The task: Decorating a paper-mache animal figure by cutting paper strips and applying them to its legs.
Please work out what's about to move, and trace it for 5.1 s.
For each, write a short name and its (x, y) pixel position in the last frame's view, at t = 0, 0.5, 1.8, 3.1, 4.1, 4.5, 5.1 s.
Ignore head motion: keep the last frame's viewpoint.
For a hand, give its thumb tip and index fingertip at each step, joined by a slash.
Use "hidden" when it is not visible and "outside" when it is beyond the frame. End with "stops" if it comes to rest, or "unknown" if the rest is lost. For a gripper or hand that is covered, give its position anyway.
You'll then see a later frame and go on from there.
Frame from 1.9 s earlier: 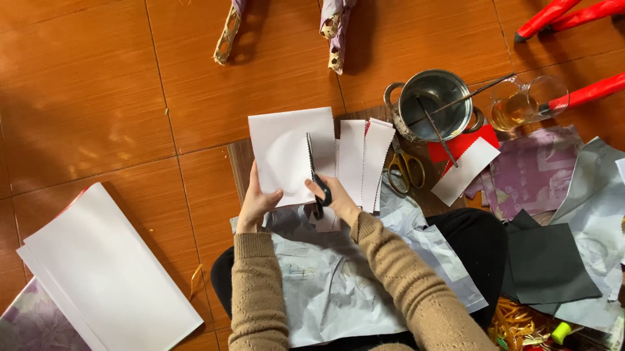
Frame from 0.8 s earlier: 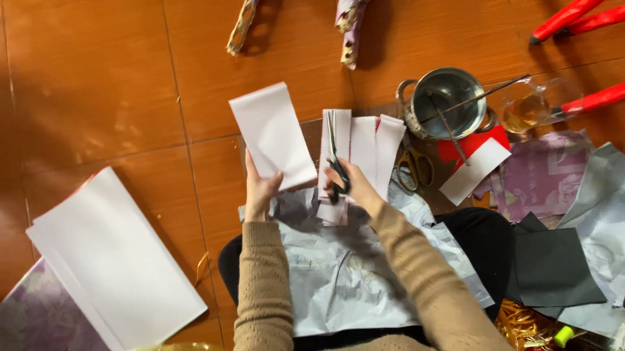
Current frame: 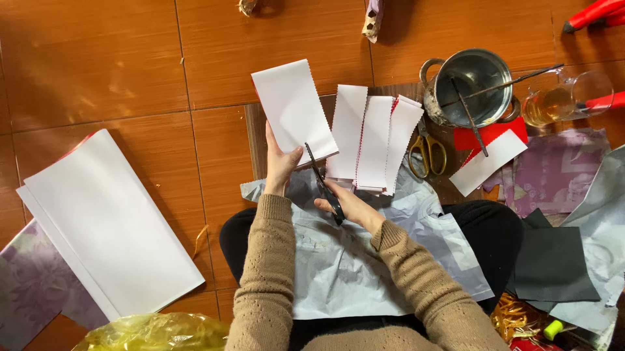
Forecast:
black-handled pinking shears: (323, 185) (324, 193) (321, 180) (320, 154) (333, 136) (551, 223) hidden
folded stack of white paper: (294, 113) (298, 119) (304, 139) (301, 142) (300, 134) (305, 137) (329, 132)
left hand: (303, 145)/(266, 114) (311, 150)/(275, 121) (301, 149)/(274, 130) (308, 150)/(287, 124) (309, 146)/(286, 118) (311, 142)/(292, 113) (328, 144)/(313, 117)
right hand: (316, 201)/(320, 183) (309, 204)/(316, 197) (307, 189)/(317, 195) (304, 152)/(310, 164) (319, 142)/(324, 144) (516, 250)/(546, 230) (523, 213)/(528, 197)

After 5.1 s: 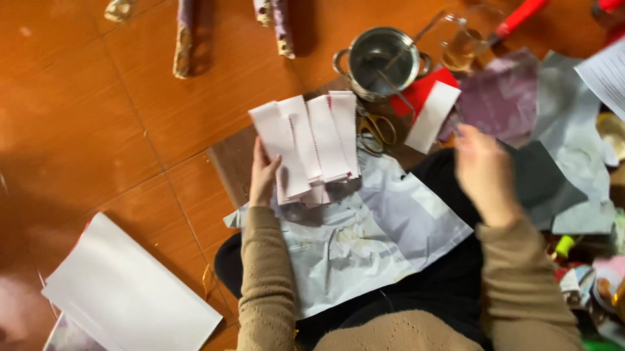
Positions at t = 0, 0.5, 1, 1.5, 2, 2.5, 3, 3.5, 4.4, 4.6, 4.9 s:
folded stack of white paper: (276, 146) (284, 149) (280, 142) (278, 152) (164, 181) (191, 261) stops
bundle of zigzag-edged white strips: (301, 137) (311, 143) (306, 138) (282, 149) hidden hidden hidden hidden hidden hidden hidden
folded zigzag-edged white strip: hidden (331, 128) (331, 128) (331, 128) (330, 135) (340, 132) (268, 186) (180, 279) (199, 300) hidden hidden
folded zigzag-edged white strip: hidden hidden hidden hidden hidden hidden (343, 135) (336, 131) (143, 256) (180, 270) (180, 270)
long red and white paper strip: hidden hidden hidden hidden hidden hidden hidden hidden (340, 130) (337, 133) (314, 164)
left hand: (280, 157)/(259, 140) (289, 159)/(280, 159) (292, 160)/(273, 149) (279, 152)/(269, 149) (185, 187)/(152, 181) (195, 267)/(168, 270) (261, 187)/(241, 166) (191, 274)/(168, 269) (175, 268)/(136, 274) (190, 284)/(158, 293) (272, 250)/(232, 225)
right hand: (457, 149)/(455, 133) (311, 152)/(319, 143) (296, 150)/(308, 143) (293, 158)/(289, 143) (329, 180)/(330, 177) (338, 161)/(334, 157) (308, 197)/(303, 189) (337, 172)/(336, 171) (357, 172)/(354, 162) (355, 164)/(355, 162) (308, 219)/(312, 221)

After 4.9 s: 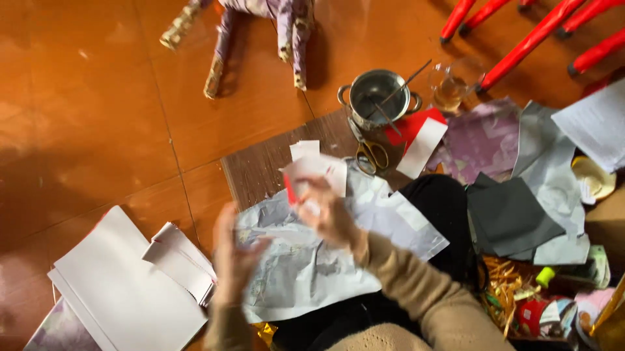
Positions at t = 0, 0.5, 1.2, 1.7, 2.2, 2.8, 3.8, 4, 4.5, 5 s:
purple paper-mache animal figure: (269, 10) (269, 10) (269, 10) outside (247, 20) (256, 112) (243, 129) stops
black paper square: (516, 216) (516, 216) (516, 216) (516, 216) (516, 216) (516, 216) (516, 216) (500, 200) (365, 243) (332, 251)
long red and white paper strip: (314, 180) (289, 242) (446, 286) stops
left hand: (265, 239)/(234, 208) (85, 325)/(157, 264) (316, 204)/(312, 201) (313, 198)/(308, 192) (268, 158)/(280, 160) (278, 176)/(280, 179) (285, 235)/(287, 226) (284, 236)/(288, 229) (330, 252)/(326, 239) (307, 253)/(309, 246)
right hand: (298, 206)/(301, 209) (329, 225)/(328, 217) (510, 260)/(506, 259) (292, 50)/(301, 52) (257, 109)/(265, 109) outside (499, 240)/(504, 245) (500, 213)/(507, 221) (338, 286)/(344, 287) (344, 235)/(354, 219)

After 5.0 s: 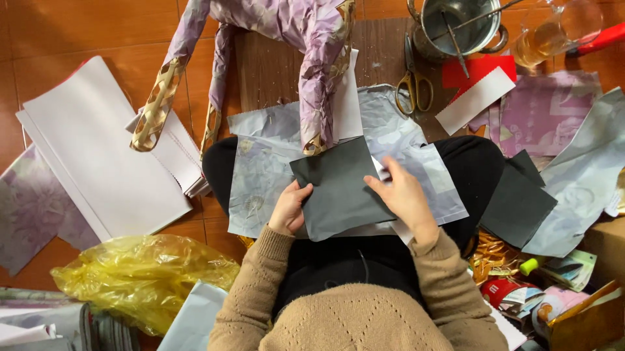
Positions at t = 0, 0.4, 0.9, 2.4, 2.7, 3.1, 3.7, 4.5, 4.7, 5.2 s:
purple paper-mache animal figure: (273, 16) (273, 16) (273, 16) (273, 16) (273, 16) (273, 16) (278, 3) stops
black paper square: (342, 188) (346, 189) (366, 189) (304, 151) (292, 137) (303, 132) (318, 139) (331, 141) (326, 138) (318, 135)
left hand: (314, 182)/(316, 174) (304, 174)/(324, 175) (339, 196)/(334, 176) (288, 147)/(302, 149) (279, 140)/(303, 146) (312, 141)/(300, 134) (318, 113)/(311, 108) (329, 117)/(324, 112) (328, 117)/(324, 114) (320, 108)/(320, 101)
right hand: (364, 177)/(379, 163) (373, 189)/(371, 193) (402, 188)/(401, 199) (341, 151)/(344, 113) (318, 159)/(319, 152) (315, 120)/(322, 119) (317, 113)/(325, 111) (324, 149)/(327, 153) (321, 131)/(329, 135) (319, 121)/(328, 112)

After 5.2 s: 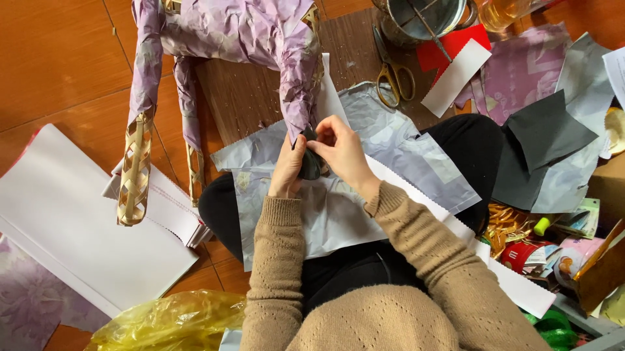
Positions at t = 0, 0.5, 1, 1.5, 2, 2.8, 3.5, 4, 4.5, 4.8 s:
purple paper-mache animal figure: (232, 31) (234, 34) (241, 24) (245, 2) (248, 4) (232, 34) (233, 30) stops
black paper square: (311, 159) (305, 158) (306, 156) (310, 155) (311, 160) (304, 170) (309, 172) stops
long red and white paper strip: (435, 210) (435, 210) (392, 176) outside (487, 89) (377, 155) (347, 147) (355, 145) (359, 140) (354, 134)
left hand: (306, 130)/(302, 120) (313, 136)/(306, 133) (313, 136)/(304, 137) (313, 138)/(310, 142) (314, 143)/(308, 146) (300, 128)/(306, 125) (279, 144)/(281, 150) (279, 145)/(285, 152) (308, 144)/(289, 130) (316, 144)/(291, 131)
right hand: (308, 143)/(315, 132) (316, 136)/(316, 134) (382, 167)/(385, 148) outside (391, 20)/(384, 23) (311, 154)/(299, 148) (327, 170)/(328, 195) (321, 145)/(329, 138) (319, 143)/(323, 143) (326, 144)/(319, 147)

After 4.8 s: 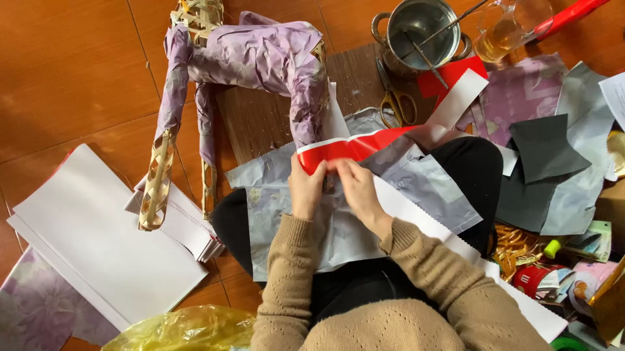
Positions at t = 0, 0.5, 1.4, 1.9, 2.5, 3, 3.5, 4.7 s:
long red and white paper strip: (359, 146) (380, 146) (346, 126) (355, 130) (356, 127) (272, 153) (369, 113) (340, 137)
left hand: (325, 159)/(302, 148) (311, 157)/(308, 146) (375, 144)/(375, 114) (330, 151)/(310, 142) (331, 156)/(306, 137) (262, 141)/(219, 137) (344, 139)/(320, 110) (332, 140)/(304, 121)
right hand: (335, 159)/(328, 162) (300, 154)/(304, 154) (323, 161)/(340, 155) (391, 119)/(392, 120) (297, 143)/(306, 152) (291, 138)/(302, 132) (336, 134)/(336, 131) (298, 136)/(307, 139)

